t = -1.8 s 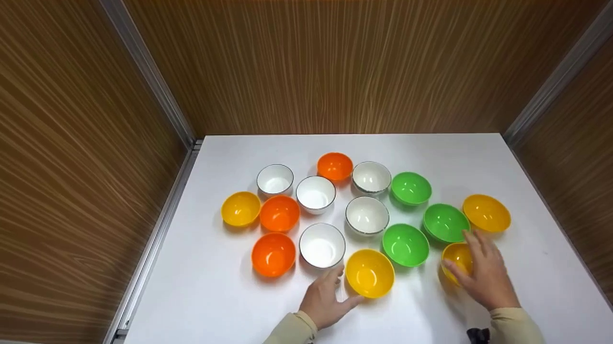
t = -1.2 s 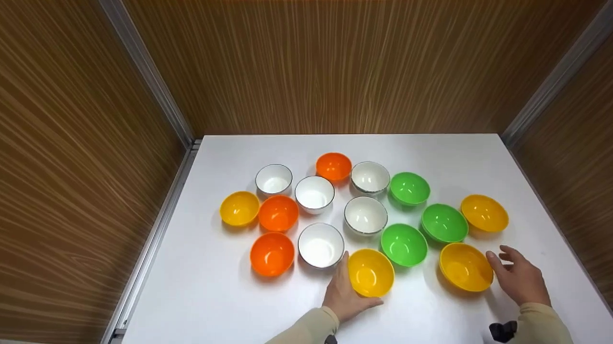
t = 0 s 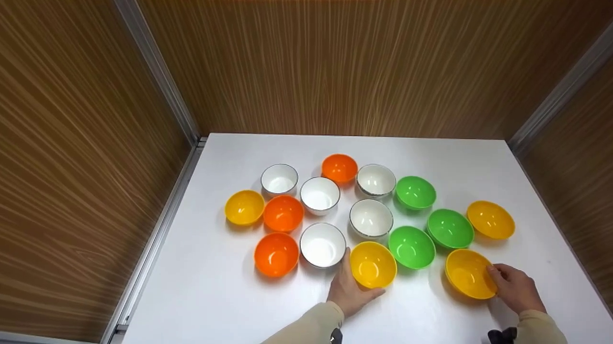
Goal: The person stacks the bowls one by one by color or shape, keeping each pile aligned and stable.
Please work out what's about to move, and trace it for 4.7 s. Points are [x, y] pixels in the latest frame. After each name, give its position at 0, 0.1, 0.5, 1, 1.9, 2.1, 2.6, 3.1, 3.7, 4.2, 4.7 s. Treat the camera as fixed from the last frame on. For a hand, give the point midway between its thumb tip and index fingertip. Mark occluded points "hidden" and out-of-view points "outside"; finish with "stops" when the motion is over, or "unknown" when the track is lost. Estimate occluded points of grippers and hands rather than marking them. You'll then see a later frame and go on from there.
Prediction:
yellow plastic bowl: [471, 273] [471, 273] [471, 260] [453, 251] [414, 256] [405, 256] [387, 256] [375, 258] [371, 260] stops
yellow plastic bowl: [373, 265] [372, 264] [374, 264] [376, 269] [371, 263] [368, 263] [361, 269] [363, 276] hidden hidden hidden
right hand: [494, 263] [495, 262] [493, 248] [472, 236] [429, 235] [420, 234] [400, 235] [392, 239] [386, 240] stops

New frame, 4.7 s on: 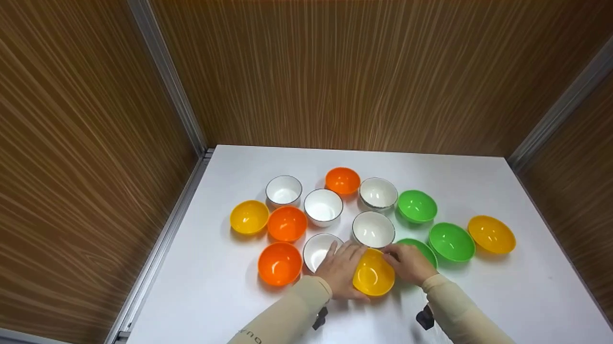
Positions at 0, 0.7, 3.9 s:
left hand: [373, 269] [377, 271] [369, 253]
right hand: [386, 253] [445, 213] unknown

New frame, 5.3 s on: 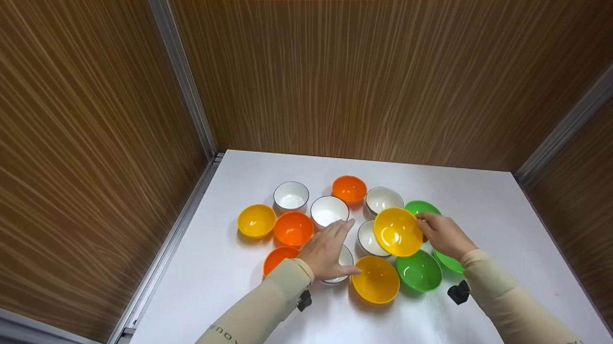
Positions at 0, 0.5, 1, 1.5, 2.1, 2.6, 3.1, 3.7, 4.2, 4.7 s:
yellow plastic bowl: [398, 232] [386, 248] [383, 257] [382, 267] [378, 275] stops
left hand: [364, 242] [375, 251] [378, 257] [376, 260] [374, 269] [375, 273] [373, 273] [373, 274] [358, 253] [286, 216]
right hand: [418, 218] [405, 230] [399, 239] [395, 249] [393, 256] [392, 258] [390, 257] [390, 258] [382, 264] [389, 274]

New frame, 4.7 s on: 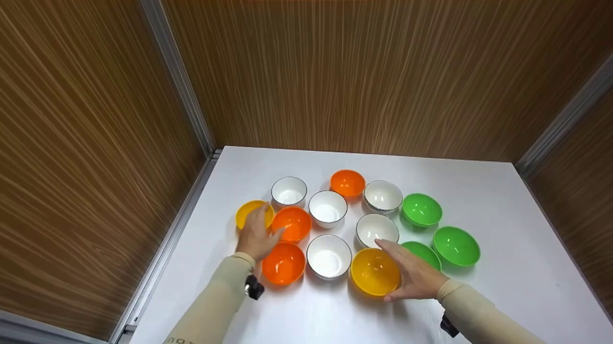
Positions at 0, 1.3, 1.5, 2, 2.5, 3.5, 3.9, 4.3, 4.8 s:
yellow plastic bowl: [252, 214] [256, 215] [257, 215] [257, 215] [255, 217] [283, 211] [303, 218] [327, 229] [359, 247]
left hand: [283, 212] [262, 215] [263, 215] [262, 216] [258, 217] [284, 210] [305, 216] [328, 227] [358, 245]

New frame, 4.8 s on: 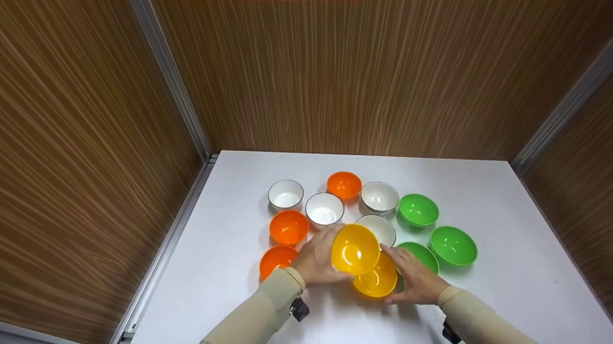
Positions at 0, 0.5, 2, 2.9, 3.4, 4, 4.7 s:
yellow plastic bowl: [355, 249] [372, 268] [374, 271] [374, 271] [374, 271] [374, 273] [379, 262]
left hand: [355, 247] [372, 266] [374, 268] [372, 268] [370, 268] [369, 268] [373, 258]

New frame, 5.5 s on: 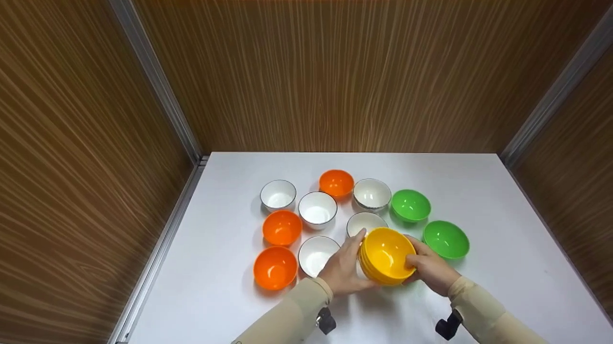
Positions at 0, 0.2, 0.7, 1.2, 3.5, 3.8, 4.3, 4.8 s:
yellow plastic bowl: [383, 263] [392, 257] [457, 218] hidden [494, 233] stops
yellow plastic bowl: [386, 259] [395, 253] [461, 215] hidden [498, 231] stops
yellow plastic bowl: [389, 254] [398, 249] [466, 213] hidden [501, 228] stops
yellow plastic bowl: [381, 268] [389, 262] [452, 222] hidden [489, 236] stops
left hand: [378, 253] [380, 253] [375, 259] [377, 269] [377, 279] [379, 280] stops
right hand: [404, 247] [415, 241] [477, 218] unknown

